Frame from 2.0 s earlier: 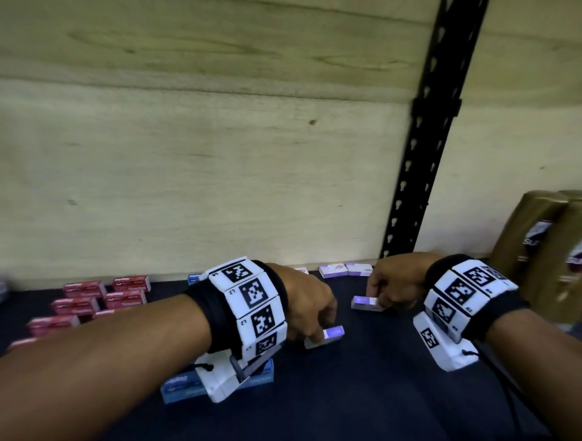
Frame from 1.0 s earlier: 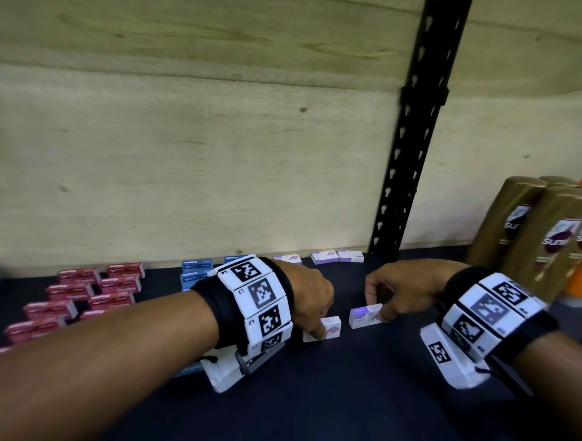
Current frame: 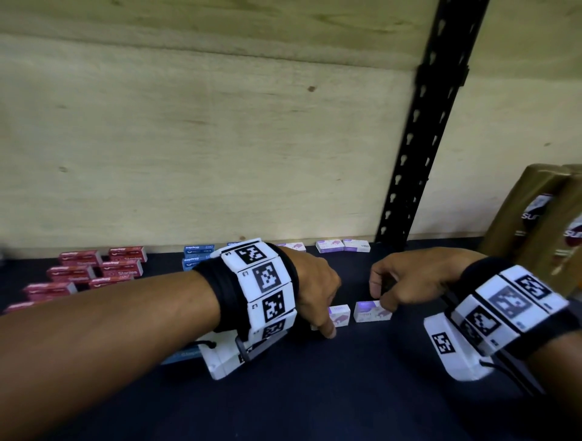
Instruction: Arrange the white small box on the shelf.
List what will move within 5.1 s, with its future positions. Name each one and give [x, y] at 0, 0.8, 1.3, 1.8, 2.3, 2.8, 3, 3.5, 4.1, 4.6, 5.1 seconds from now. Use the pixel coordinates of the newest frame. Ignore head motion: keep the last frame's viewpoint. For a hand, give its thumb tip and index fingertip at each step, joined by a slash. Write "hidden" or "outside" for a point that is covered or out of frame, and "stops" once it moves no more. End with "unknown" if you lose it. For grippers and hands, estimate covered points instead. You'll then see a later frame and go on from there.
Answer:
small white and purple box: hidden [284, 260] [286, 260] [291, 265] [302, 284] [316, 291] [322, 292] stops
small white and purple box: [356, 246] [355, 243] [356, 247] [366, 256] [366, 273] [359, 287] stops
small white and purple box: [293, 246] [293, 246] [293, 246] [293, 246] hidden hidden hidden hidden [294, 246] [306, 259] [304, 264]
small white and purple box: [330, 246] [330, 246] [330, 246] [330, 246] [330, 246] [330, 246] [330, 246] [330, 246] [329, 244] [333, 251] [337, 260]
left hand: [338, 330]/[320, 313] [292, 244]/[285, 233] [290, 246]/[288, 235] [283, 273]/[280, 258] [296, 282]/[301, 273] [312, 286]/[316, 284] [317, 288]/[322, 285] [310, 253]/[307, 253] [286, 254]/[279, 242] [298, 264]/[293, 248] [301, 265]/[299, 256]
right hand: [385, 308]/[374, 299] [365, 250]/[359, 237] [367, 257]/[362, 243] [374, 251]/[370, 248] [374, 266]/[371, 267] [367, 278]/[361, 279] [372, 280]/[368, 280] [360, 253]/[353, 247] [344, 243]/[334, 235] [341, 254]/[341, 248] [349, 264]/[345, 251]

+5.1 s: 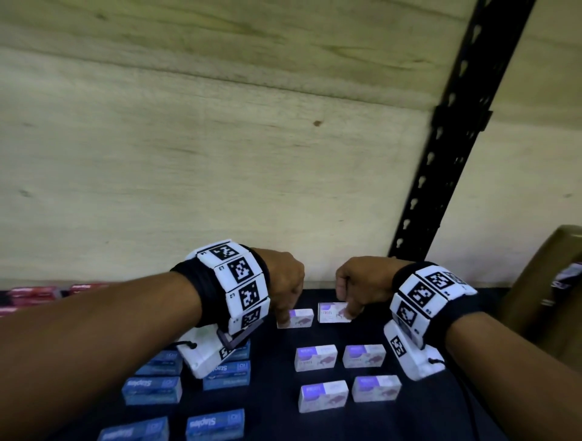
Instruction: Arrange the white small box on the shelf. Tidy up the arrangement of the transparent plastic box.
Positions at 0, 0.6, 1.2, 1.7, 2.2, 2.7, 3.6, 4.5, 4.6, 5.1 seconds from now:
small white and purple box: [296, 318] [306, 333] [306, 333] hidden hidden hidden hidden hidden hidden hidden
small white and purple box: [334, 313] [349, 328] [348, 330] [348, 330] hidden hidden hidden hidden hidden hidden
left hand: [293, 319]/[291, 305] [296, 326]/[300, 323] [274, 296]/[262, 286] [61, 309]/[58, 297] outside outside outside outside outside outside
right hand: [348, 318]/[343, 302] [366, 339]/[360, 324] [320, 297]/[324, 285] [164, 299]/[177, 281] outside outside outside outside outside outside

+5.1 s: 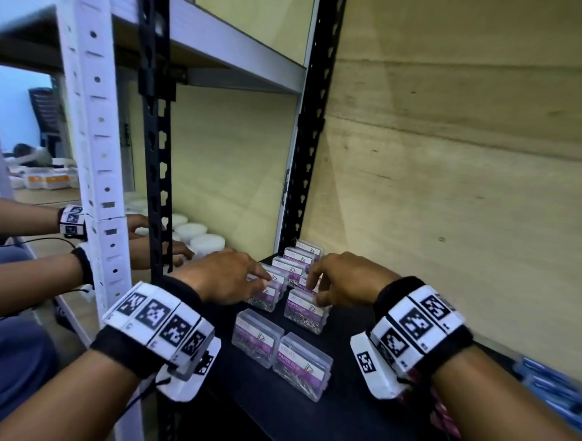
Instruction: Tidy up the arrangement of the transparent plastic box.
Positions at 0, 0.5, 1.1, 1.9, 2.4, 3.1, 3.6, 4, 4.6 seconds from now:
transparent plastic box with purple label: [264, 293] [266, 302] [278, 316] [275, 325] [272, 325] [274, 317] stops
transparent plastic box with purple label: [306, 310] [309, 319] [312, 334] [311, 340] [312, 342] [309, 340] [308, 338] [312, 343] [312, 343]
left hand: [272, 281]/[277, 276] [276, 288]/[282, 285] [286, 305]/[293, 306] [288, 318]/[295, 315] [286, 315]/[293, 315] [273, 339]/[300, 308] [261, 346]/[295, 317] [276, 299]/[297, 269] [259, 271]/[278, 263]
right hand: [310, 302]/[305, 288] [316, 316]/[308, 298] [318, 339]/[310, 320] [320, 349]/[309, 329] [323, 351]/[311, 331] [303, 375]/[318, 340] [295, 373]/[320, 346] [305, 293]/[323, 297] [321, 293]/[320, 283]

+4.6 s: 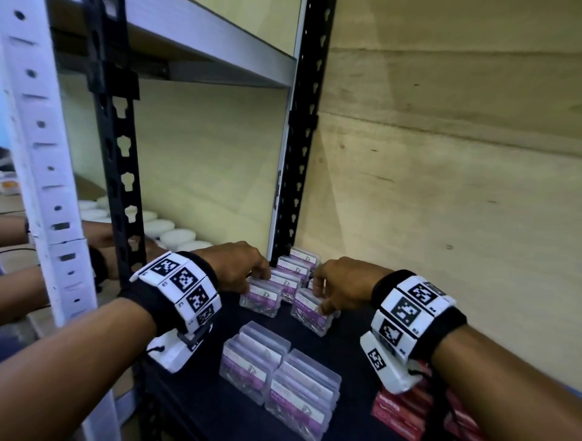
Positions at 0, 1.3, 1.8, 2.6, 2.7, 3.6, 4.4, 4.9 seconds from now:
transparent plastic box with purple label: [261, 297] [276, 328] stops
transparent plastic box with purple label: [312, 312] [320, 353] [320, 357] stops
transparent plastic box with purple label: [285, 283] [285, 283] [285, 283] [282, 287] [283, 287] [288, 309] [286, 319] [289, 323]
transparent plastic box with purple label: [325, 293] [325, 293] [325, 293] [326, 298] [326, 297] [329, 326] [330, 340] [332, 346]
left hand: [250, 287]/[270, 276] [270, 318]/[290, 319] [272, 320]/[290, 321] [280, 278]/[289, 269] [278, 279]/[290, 273] [286, 293]/[300, 295] [286, 303]/[299, 313] [286, 310]/[299, 318]
right hand: [318, 311]/[318, 299] [326, 363]/[319, 341] [328, 368]/[317, 346] [331, 296]/[330, 282] [330, 295]/[327, 282] [335, 324]/[328, 307] [337, 347]/[330, 328] [339, 355]/[330, 334]

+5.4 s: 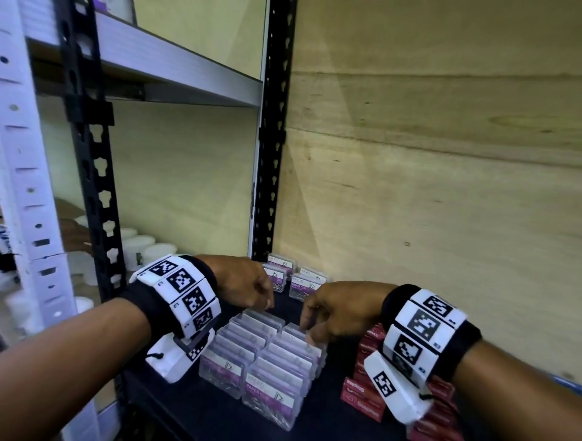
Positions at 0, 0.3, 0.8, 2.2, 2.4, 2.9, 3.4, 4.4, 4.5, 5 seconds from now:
transparent plastic box with purple label: [274, 276] [271, 277] [271, 278] [274, 309] stops
transparent plastic box with purple label: [304, 287] [304, 288] [304, 287] [310, 321] [310, 323] [309, 327] stops
left hand: [272, 302]/[276, 306] [267, 271]/[270, 267] [267, 269]/[276, 259] [269, 296]/[286, 297] [269, 299]/[287, 300] [267, 301]/[285, 303] [266, 303]/[283, 307] [262, 306]/[282, 309] [270, 293]/[284, 295] [277, 255]/[283, 250]
right hand: [306, 338]/[301, 328] [310, 286]/[309, 280] [306, 286]/[303, 274] [309, 320]/[307, 311] [310, 325]/[308, 316] [309, 328]/[305, 319] [309, 330]/[304, 321] [306, 318]/[304, 315] [308, 299]/[308, 292] [318, 279]/[318, 266]

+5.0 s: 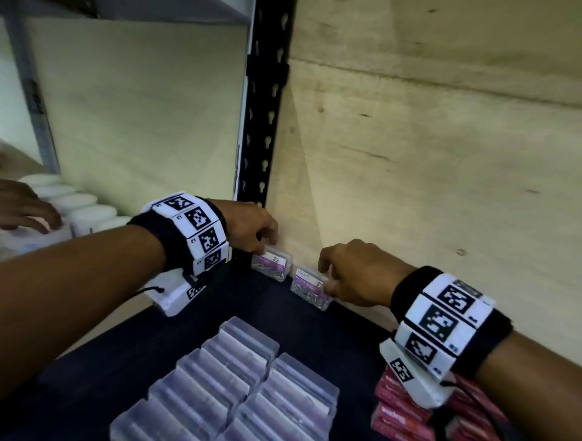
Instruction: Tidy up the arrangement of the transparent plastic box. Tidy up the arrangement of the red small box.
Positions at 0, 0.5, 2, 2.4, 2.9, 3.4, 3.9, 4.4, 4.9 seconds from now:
transparent plastic box with purple label: [271, 264] [270, 268] [262, 331] [262, 348] [262, 378] stops
transparent plastic box with purple label: [312, 287] [313, 296] [319, 374] [322, 386] [327, 401] stops
left hand: [266, 249]/[275, 241] [264, 259]/[277, 251] [261, 319]/[285, 312] outside outside outside outside outside outside
right hand: [320, 288]/[320, 269] [320, 297]/[316, 276] [339, 384]/[328, 340] outside outside unknown

